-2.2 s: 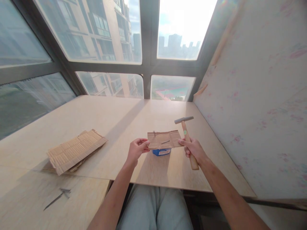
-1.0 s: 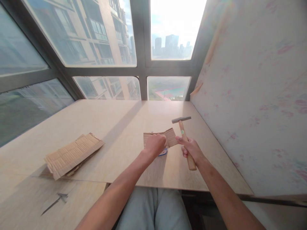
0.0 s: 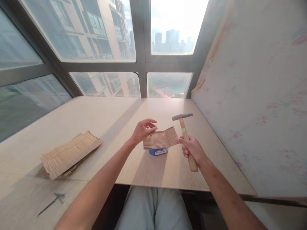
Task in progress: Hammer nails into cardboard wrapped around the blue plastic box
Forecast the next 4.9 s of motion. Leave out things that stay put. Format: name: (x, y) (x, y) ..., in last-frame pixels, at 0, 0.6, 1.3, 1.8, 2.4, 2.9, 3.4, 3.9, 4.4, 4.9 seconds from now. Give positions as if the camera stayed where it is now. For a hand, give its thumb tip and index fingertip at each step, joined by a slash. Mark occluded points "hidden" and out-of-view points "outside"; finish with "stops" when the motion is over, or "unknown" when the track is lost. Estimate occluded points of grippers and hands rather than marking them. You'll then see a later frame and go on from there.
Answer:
wooden-handled hammer: (186, 137) (186, 139) (187, 139) (186, 139) (187, 139) (187, 139) (187, 140) (187, 139) (190, 133) (174, 146)
left hand: (157, 128)/(157, 124) (157, 129)/(156, 128) (156, 131)/(155, 131) (155, 131)/(154, 130) (155, 131)/(155, 129) (155, 132)/(154, 131) (155, 132)/(153, 130) (155, 134)/(152, 126) stops
right hand: (176, 138)/(181, 138) (176, 139)/(181, 139) (176, 139)/(181, 138) (176, 139)/(181, 138) (176, 139)/(181, 138) (176, 139)/(181, 139) (176, 139)/(181, 139) (176, 139)/(182, 139) (186, 135)/(186, 142) (171, 149)/(176, 157)

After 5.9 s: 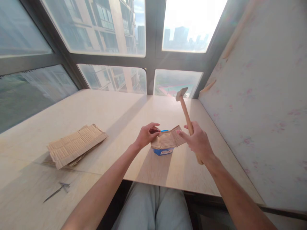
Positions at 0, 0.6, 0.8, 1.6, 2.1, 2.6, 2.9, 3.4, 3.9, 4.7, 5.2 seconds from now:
wooden-handled hammer: (189, 125) (189, 127) (187, 130) (183, 147) (183, 149) (182, 150) (185, 149) (195, 136) (193, 132) (192, 136) (194, 137)
right hand: (179, 131)/(185, 129) (179, 132)/(186, 131) (178, 134)/(184, 134) (178, 150)/(184, 158) (179, 153)/(183, 161) (177, 154)/(183, 161) (180, 153)/(186, 161) (185, 141)/(190, 143) (183, 134)/(189, 135) (183, 139)/(188, 140) (184, 138)/(190, 140)

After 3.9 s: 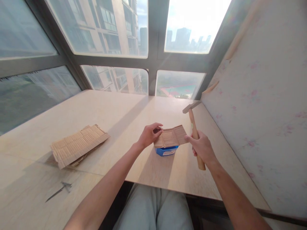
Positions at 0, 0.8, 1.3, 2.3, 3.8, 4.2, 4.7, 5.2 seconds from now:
wooden-handled hammer: (195, 134) (201, 142) (200, 141) (197, 140) (202, 155) (196, 152) (195, 151) (214, 133)
left hand: (162, 131)/(163, 127) (161, 135)/(162, 131) (159, 134)/(159, 129) (160, 133)/(160, 127) (127, 149)/(128, 148) (128, 148)/(130, 148) (128, 148)/(130, 146) (128, 147)/(128, 145)
right hand: (185, 135)/(191, 137) (184, 140)/(189, 142) (186, 140)/(192, 141) (183, 139)/(189, 141) (204, 165)/(205, 167) (201, 165)/(202, 166) (199, 164)/(201, 164) (186, 141)/(188, 139)

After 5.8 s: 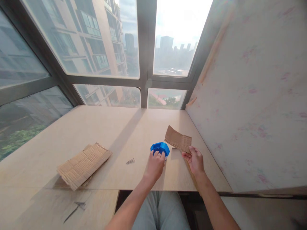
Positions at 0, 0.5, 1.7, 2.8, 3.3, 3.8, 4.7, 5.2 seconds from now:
small corrugated cardboard piece: (178, 140) (188, 151) (169, 157) (166, 162) (163, 163) (166, 162) (167, 160) (167, 160)
blue plastic box: (160, 150) (152, 152) (160, 170) stops
left hand: (164, 163)/(165, 156) (147, 157)/(149, 159) (156, 174)/(145, 157) (154, 160)/(154, 157) (155, 163)/(154, 160) (161, 169)/(155, 156) (134, 164)/(131, 157) (131, 162)/(131, 160)
right hand: (188, 146)/(190, 148) (189, 152)/(188, 152) (182, 161)/(185, 157) (178, 164)/(180, 157) (175, 166)/(176, 165) (180, 160)/(177, 161) (195, 159)/(195, 158) (189, 170)/(188, 165)

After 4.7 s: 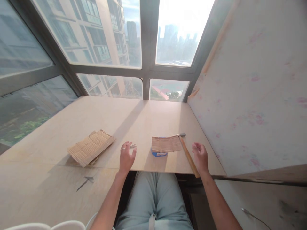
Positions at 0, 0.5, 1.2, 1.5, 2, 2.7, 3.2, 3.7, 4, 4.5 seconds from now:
wooden-handled hammer: (188, 155) (187, 153) (210, 149) (223, 153) (200, 153) (182, 149) (180, 150) stops
left hand: (135, 148)/(133, 142) (133, 147)/(133, 146) (130, 143)/(130, 145) (143, 134)/(144, 131) (157, 136)/(157, 136) (157, 138)/(158, 138) (158, 139)/(159, 139) (158, 138)/(158, 139) (158, 139)/(159, 140) (158, 141)/(160, 142)
right hand: (192, 145)/(193, 144) (187, 156)/(186, 152) (198, 147)/(199, 148) (208, 150)/(202, 152) (186, 151)/(185, 155) (173, 150)/(174, 155) stops

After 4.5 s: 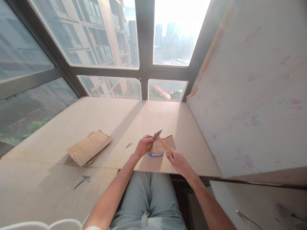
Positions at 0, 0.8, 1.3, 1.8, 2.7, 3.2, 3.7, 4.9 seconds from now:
wooden-handled hammer: (170, 154) (169, 154) (173, 153) (179, 159) (181, 162) (181, 162) (180, 159) (176, 156)
thin metal nail: (129, 145) (129, 145) (129, 145) (129, 145) (129, 145) (151, 133) (156, 138) (155, 140)
left hand: (153, 141)/(155, 142) (153, 142)/(153, 143) (151, 142)/(153, 139) (130, 147)/(130, 145) (125, 142)/(126, 142) (154, 132)/(154, 132) (156, 136)/(156, 132) (156, 140)/(156, 134)
right hand: (167, 153)/(169, 158) (165, 154)/(167, 159) (168, 152)/(170, 158) (172, 155)/(175, 161) (173, 158)/(176, 162) (174, 157)/(177, 163) (174, 155)/(176, 161) (171, 153)/(173, 159)

